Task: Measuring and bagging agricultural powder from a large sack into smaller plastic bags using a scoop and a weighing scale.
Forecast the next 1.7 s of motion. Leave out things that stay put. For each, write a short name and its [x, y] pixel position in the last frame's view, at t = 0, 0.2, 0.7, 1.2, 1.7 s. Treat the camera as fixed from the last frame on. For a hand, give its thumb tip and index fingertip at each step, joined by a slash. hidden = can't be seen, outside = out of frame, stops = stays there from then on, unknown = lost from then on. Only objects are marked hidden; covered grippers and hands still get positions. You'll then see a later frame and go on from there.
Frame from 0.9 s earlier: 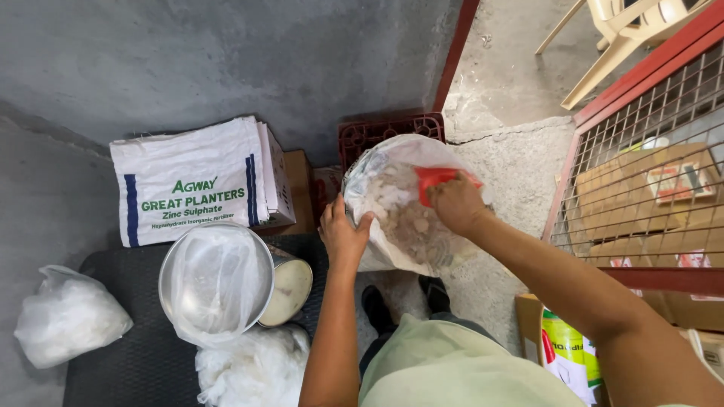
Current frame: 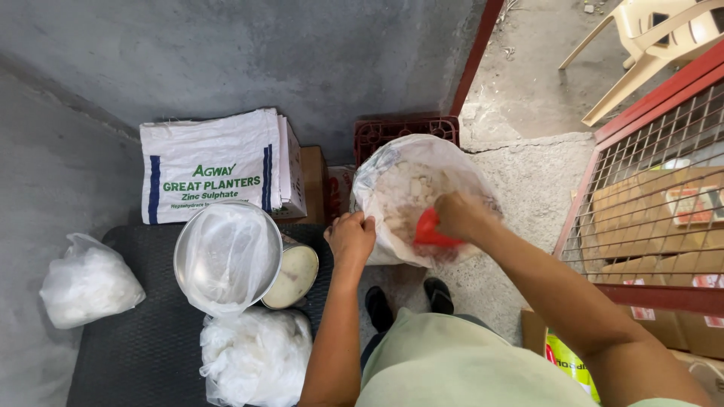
red plastic scoop: [432, 230] [410, 236] [441, 223] [452, 229] [425, 234]
left hand: [372, 220]/[364, 225] [373, 205]/[368, 211] [363, 224]/[358, 230] [391, 240]/[354, 218] [383, 249]/[355, 223]
right hand: [438, 226]/[444, 218] [402, 231]/[413, 231] [448, 217]/[453, 212] [463, 232]/[469, 224] [439, 239]/[442, 229]

